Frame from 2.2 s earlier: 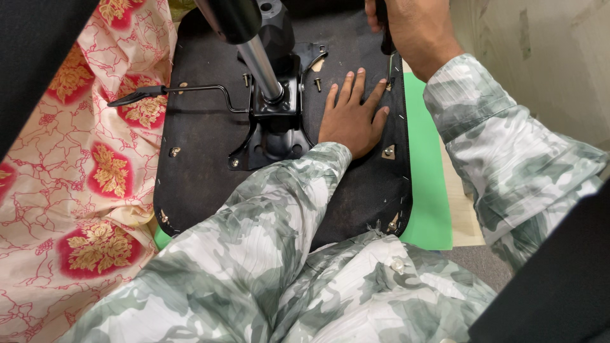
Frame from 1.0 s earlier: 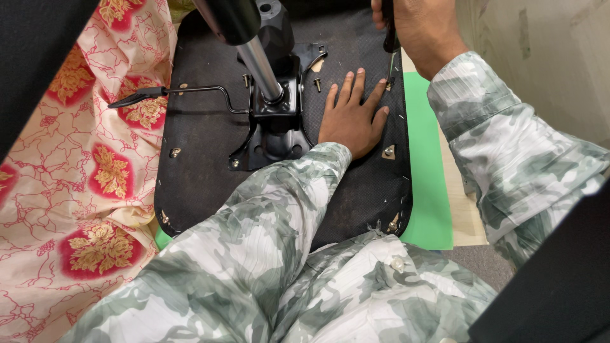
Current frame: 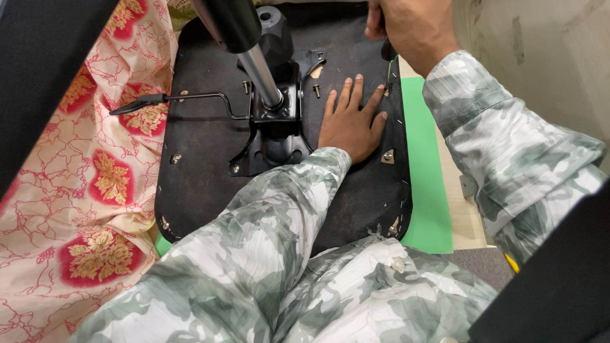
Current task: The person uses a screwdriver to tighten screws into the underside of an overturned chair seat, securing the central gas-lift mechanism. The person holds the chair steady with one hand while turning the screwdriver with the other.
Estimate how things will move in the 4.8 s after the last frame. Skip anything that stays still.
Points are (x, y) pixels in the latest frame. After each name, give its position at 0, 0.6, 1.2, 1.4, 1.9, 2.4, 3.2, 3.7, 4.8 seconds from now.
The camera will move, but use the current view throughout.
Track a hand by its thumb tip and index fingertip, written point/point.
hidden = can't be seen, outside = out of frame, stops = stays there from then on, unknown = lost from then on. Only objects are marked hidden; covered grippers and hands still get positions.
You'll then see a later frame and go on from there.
black-handled screwdriver: (389, 49) (396, 36) (411, 41) (411, 39) (391, 40) (405, 41) (409, 44) (405, 33) (406, 38)
left hand: (383, 115)/(380, 85) (384, 115)/(381, 85) (383, 115)/(380, 85) (383, 114)/(381, 84) (383, 114)/(380, 85) (383, 114)/(380, 84) (383, 114)/(380, 83) (385, 115)/(380, 84) (397, 133)/(379, 86)
right hand: outside/(372, 13) outside outside/(411, 6) outside/(413, 3) outside outside/(396, 4) outside outside outside/(395, 1)

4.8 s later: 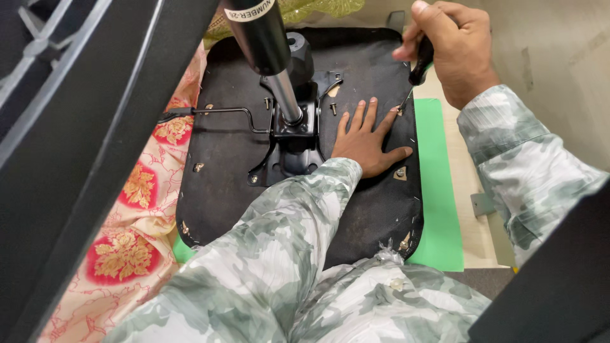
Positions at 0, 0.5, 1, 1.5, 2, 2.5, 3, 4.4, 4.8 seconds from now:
right hand: (422, 6)/(412, 34) outside/(421, 18) (415, 22)/(408, 39) (429, 9)/(405, 40) (418, 11)/(419, 21) outside/(437, 22) (421, 10)/(414, 23) outside/(436, 6) (438, 12)/(431, 24)

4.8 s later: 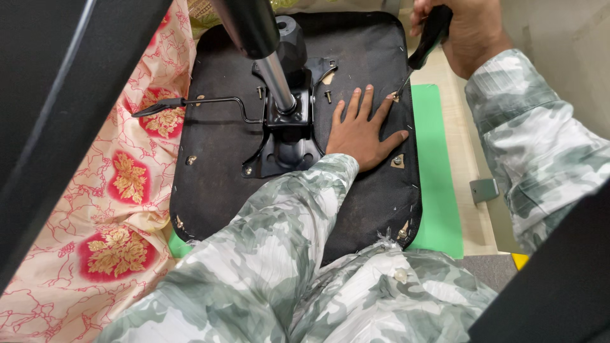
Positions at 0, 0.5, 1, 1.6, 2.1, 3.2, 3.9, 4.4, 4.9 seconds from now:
black-handled screwdriver: (423, 50) (420, 41) (420, 46) (429, 43) (417, 46) (430, 44) (427, 47) (421, 45) (405, 46)
right hand: outside/(429, 1) outside outside/(426, 8) outside outside/(419, 6) outside outside/(434, 13) outside/(429, 0) outside

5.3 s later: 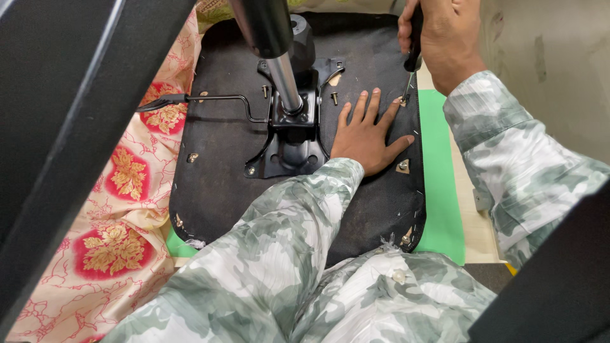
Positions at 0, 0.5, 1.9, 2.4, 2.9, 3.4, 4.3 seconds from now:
black-handled screwdriver: (415, 52) (429, 50) (423, 52) (427, 53) (417, 47) (452, 46) (439, 49)
right hand: outside/(410, 18) outside/(435, 11) outside/(426, 6) outside outside/(414, 2) outside outside

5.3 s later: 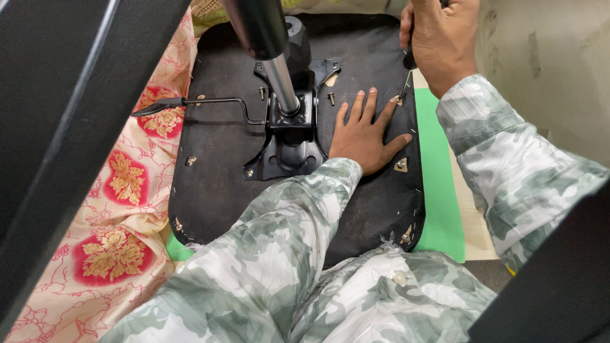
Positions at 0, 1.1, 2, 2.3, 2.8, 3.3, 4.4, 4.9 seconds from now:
black-handled screwdriver: (411, 56) (419, 53) (422, 52) (419, 51) (414, 53) (424, 54) stops
right hand: outside/(409, 19) outside/(414, 22) outside/(416, 15) outside/(416, 15) outside/(406, 17) outside/(420, 14) outside/(415, 8) outside/(430, 11)

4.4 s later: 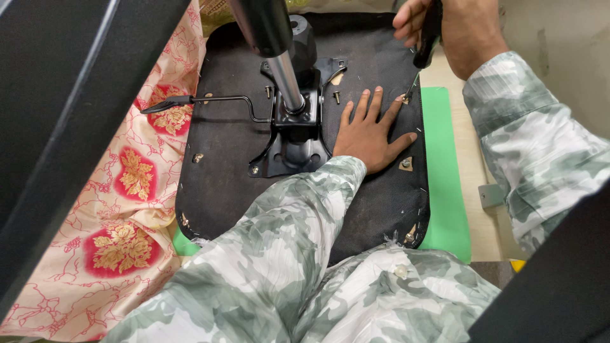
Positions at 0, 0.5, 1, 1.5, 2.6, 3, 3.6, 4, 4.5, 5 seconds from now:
black-handled screwdriver: (427, 48) (429, 51) (430, 51) (412, 56) (431, 48) (437, 44) (440, 44) (431, 50) (434, 40) (438, 60)
left hand: (415, 136)/(399, 97) (415, 137)/(399, 96) (415, 137)/(398, 97) (414, 136)/(399, 96) (349, 156)/(366, 136) (349, 155)/(366, 136) (368, 143)/(371, 115) (379, 128)/(378, 102) (379, 128)/(377, 103) (354, 163)/(357, 146)
right hand: outside/(420, 6) outside/(436, 9) outside/(420, 9) outside/(414, 27) outside/(436, 9) outside outside outside/(435, 8) outside (456, 20)/(482, 15)

